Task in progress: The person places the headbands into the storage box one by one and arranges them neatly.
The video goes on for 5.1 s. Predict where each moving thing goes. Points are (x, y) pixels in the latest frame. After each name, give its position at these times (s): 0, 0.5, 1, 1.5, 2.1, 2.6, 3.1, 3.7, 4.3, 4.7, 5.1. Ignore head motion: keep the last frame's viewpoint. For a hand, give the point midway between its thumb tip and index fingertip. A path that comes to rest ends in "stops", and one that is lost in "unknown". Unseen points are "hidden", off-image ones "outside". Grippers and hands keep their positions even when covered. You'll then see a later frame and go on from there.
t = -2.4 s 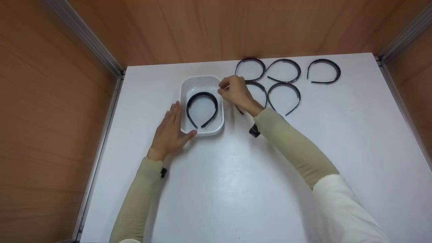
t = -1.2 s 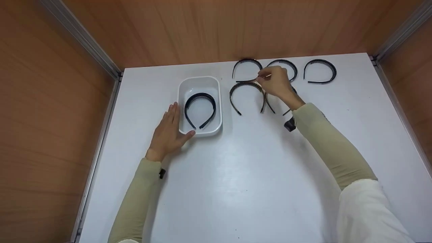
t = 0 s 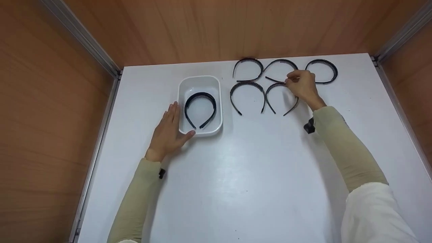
black toothed headband: (281, 98) (281, 98) (281, 98) (282, 98) (282, 97) (283, 95) (282, 93) (271, 91) (256, 89) (243, 89) (232, 90)
right hand: (284, 79) (289, 83) (290, 86) (293, 89) (293, 90) (294, 87) (293, 85) (283, 83) (267, 80) (254, 81) (244, 81)

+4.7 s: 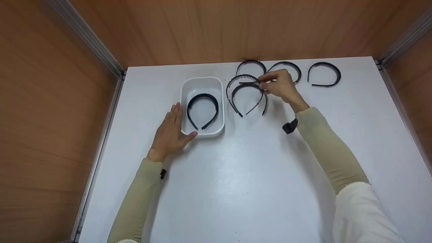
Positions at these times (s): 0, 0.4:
black toothed headband: (245, 92) (234, 93)
right hand: (256, 83) (246, 84)

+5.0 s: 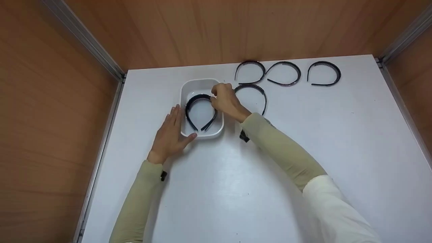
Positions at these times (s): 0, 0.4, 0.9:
right hand: (209, 96) (216, 92) (235, 86)

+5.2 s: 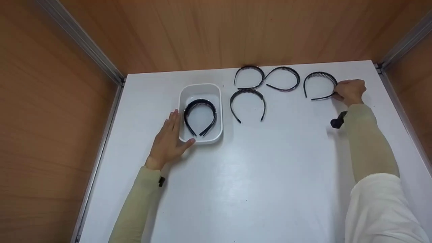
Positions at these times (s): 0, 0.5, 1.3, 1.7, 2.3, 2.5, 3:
black toothed headband: (321, 86) (320, 83) (314, 85) (308, 86) (294, 88) (289, 89) (271, 92)
right hand: (332, 88) (332, 85) (325, 85) (321, 86) (307, 87) (301, 88) (285, 89)

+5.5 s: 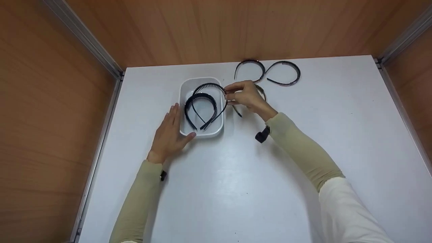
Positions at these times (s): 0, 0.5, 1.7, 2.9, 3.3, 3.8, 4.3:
black toothed headband: (210, 103) (204, 103) (200, 106) stops
right hand: (221, 94) (215, 94) (208, 98) (212, 95) (221, 91) (234, 85) (243, 82)

